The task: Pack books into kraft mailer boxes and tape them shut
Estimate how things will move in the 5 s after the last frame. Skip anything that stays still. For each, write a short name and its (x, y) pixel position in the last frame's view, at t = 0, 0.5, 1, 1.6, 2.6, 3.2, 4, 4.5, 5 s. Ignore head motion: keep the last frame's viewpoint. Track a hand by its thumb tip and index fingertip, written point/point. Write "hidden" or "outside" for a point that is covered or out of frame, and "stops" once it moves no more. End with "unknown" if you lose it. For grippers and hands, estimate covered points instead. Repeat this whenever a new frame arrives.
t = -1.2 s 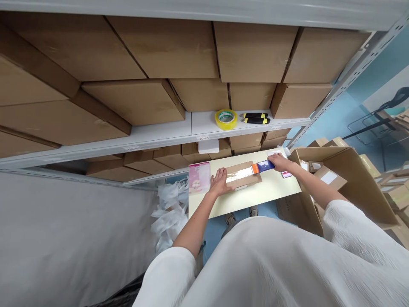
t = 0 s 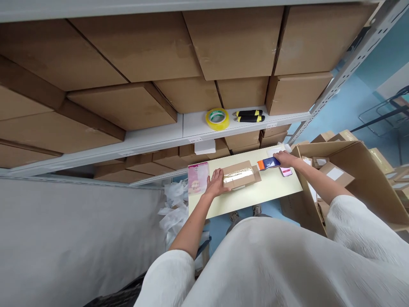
blue and orange tape dispenser: (269, 163) (266, 165) (259, 167) (272, 171) stops
left hand: (157, 190)/(150, 171) (156, 190)/(150, 170) (158, 190)/(151, 170) (156, 190)/(151, 170) (155, 175)/(146, 167) (144, 170)/(142, 169) (151, 173)/(143, 163) (148, 183)/(139, 171) (145, 181)/(148, 176)
right hand: (199, 168)/(200, 163) (203, 166)/(197, 162) (184, 172)/(183, 166) (197, 170)/(197, 170) (166, 171)/(174, 161) (173, 165)/(178, 162) (174, 168)/(176, 165) (176, 176)/(179, 172) (176, 174)/(174, 173)

